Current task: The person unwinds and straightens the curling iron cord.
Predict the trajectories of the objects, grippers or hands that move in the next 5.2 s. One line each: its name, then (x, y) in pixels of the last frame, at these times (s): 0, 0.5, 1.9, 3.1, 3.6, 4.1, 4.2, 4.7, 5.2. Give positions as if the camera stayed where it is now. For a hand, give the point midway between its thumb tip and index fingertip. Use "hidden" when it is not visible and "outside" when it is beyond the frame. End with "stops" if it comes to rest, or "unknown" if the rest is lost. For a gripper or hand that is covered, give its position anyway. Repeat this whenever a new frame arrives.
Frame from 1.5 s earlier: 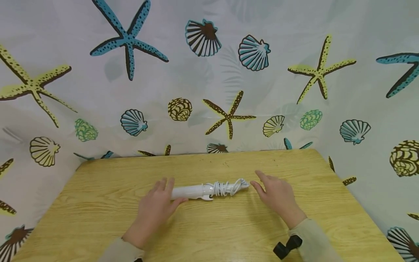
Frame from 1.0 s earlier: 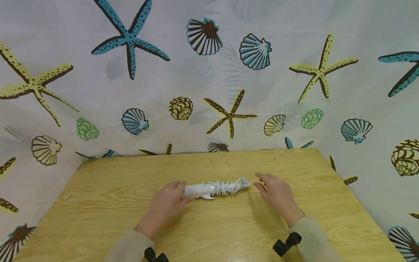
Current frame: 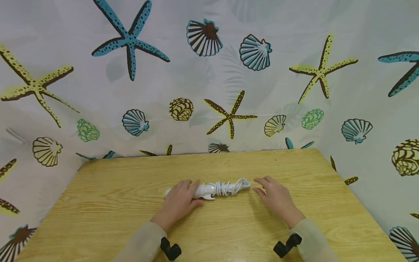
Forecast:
white curling iron with cord: (206, 189) (207, 189) (204, 190) (209, 197) stops
left hand: (192, 185) (193, 183) (190, 185) (193, 190) stops
right hand: (238, 180) (239, 180) (241, 179) (236, 186) (236, 188) (235, 188) (235, 187) (235, 185) (235, 183)

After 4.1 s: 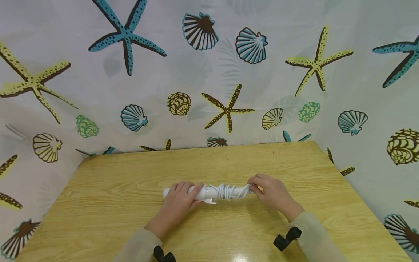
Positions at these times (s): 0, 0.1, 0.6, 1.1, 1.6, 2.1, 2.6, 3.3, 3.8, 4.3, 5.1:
white curling iron with cord: (208, 192) (208, 192) (208, 191) (208, 190) (209, 191) (209, 191) (206, 188) (206, 187) (202, 186) stops
left hand: (193, 187) (193, 187) (192, 186) (192, 185) (193, 186) (194, 186) (191, 184) (191, 183) (187, 181) stops

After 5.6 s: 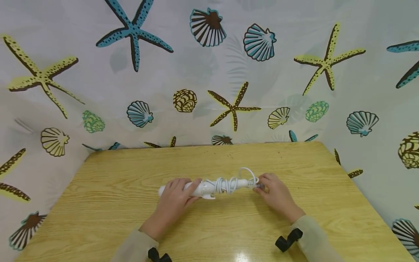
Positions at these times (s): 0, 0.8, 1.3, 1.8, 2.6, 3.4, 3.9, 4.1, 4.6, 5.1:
white curling iron with cord: (207, 187) (207, 191) (206, 189) (203, 186) (201, 183) (198, 180) (194, 180) (194, 179) (191, 178) (188, 174)
left hand: (191, 183) (191, 186) (190, 184) (187, 183) (186, 181) (183, 180) (181, 178) (180, 179) (178, 178) (175, 176)
right hand: (239, 182) (241, 177) (241, 176) (242, 175) (240, 180) (242, 183) (245, 182) (247, 181) (250, 181) (252, 183)

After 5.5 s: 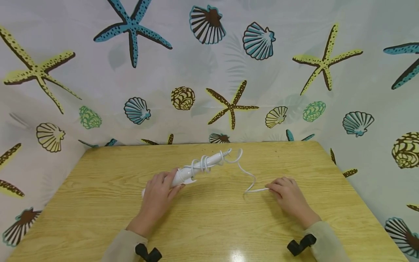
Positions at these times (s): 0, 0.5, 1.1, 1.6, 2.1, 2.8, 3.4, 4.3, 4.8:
right hand: (250, 183) (254, 183) (263, 185) (271, 186) (276, 188) (282, 186) (278, 186) (268, 181) (258, 175)

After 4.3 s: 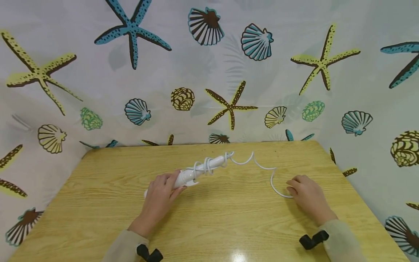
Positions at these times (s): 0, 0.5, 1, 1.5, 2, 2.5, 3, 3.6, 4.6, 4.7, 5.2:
right hand: (268, 180) (258, 175) (250, 168) (241, 159) (235, 161) (235, 165) (234, 165) (237, 160) (234, 171) stops

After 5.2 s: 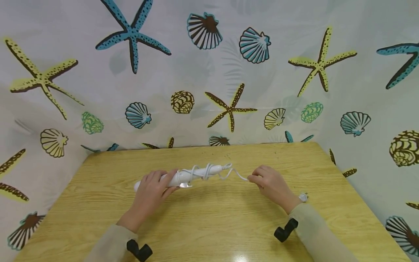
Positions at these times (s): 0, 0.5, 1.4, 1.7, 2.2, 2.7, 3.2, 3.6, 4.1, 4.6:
white curling iron with cord: (183, 176) (185, 180) (186, 185) (187, 188) (185, 186) (183, 184) (181, 183) stops
left hand: (170, 175) (171, 177) (172, 182) (173, 183) (172, 182) (169, 181) stops
right hand: (234, 174) (236, 175) (240, 168) (241, 167) (242, 167) (245, 169) (250, 173) (251, 177) (256, 181) (261, 182)

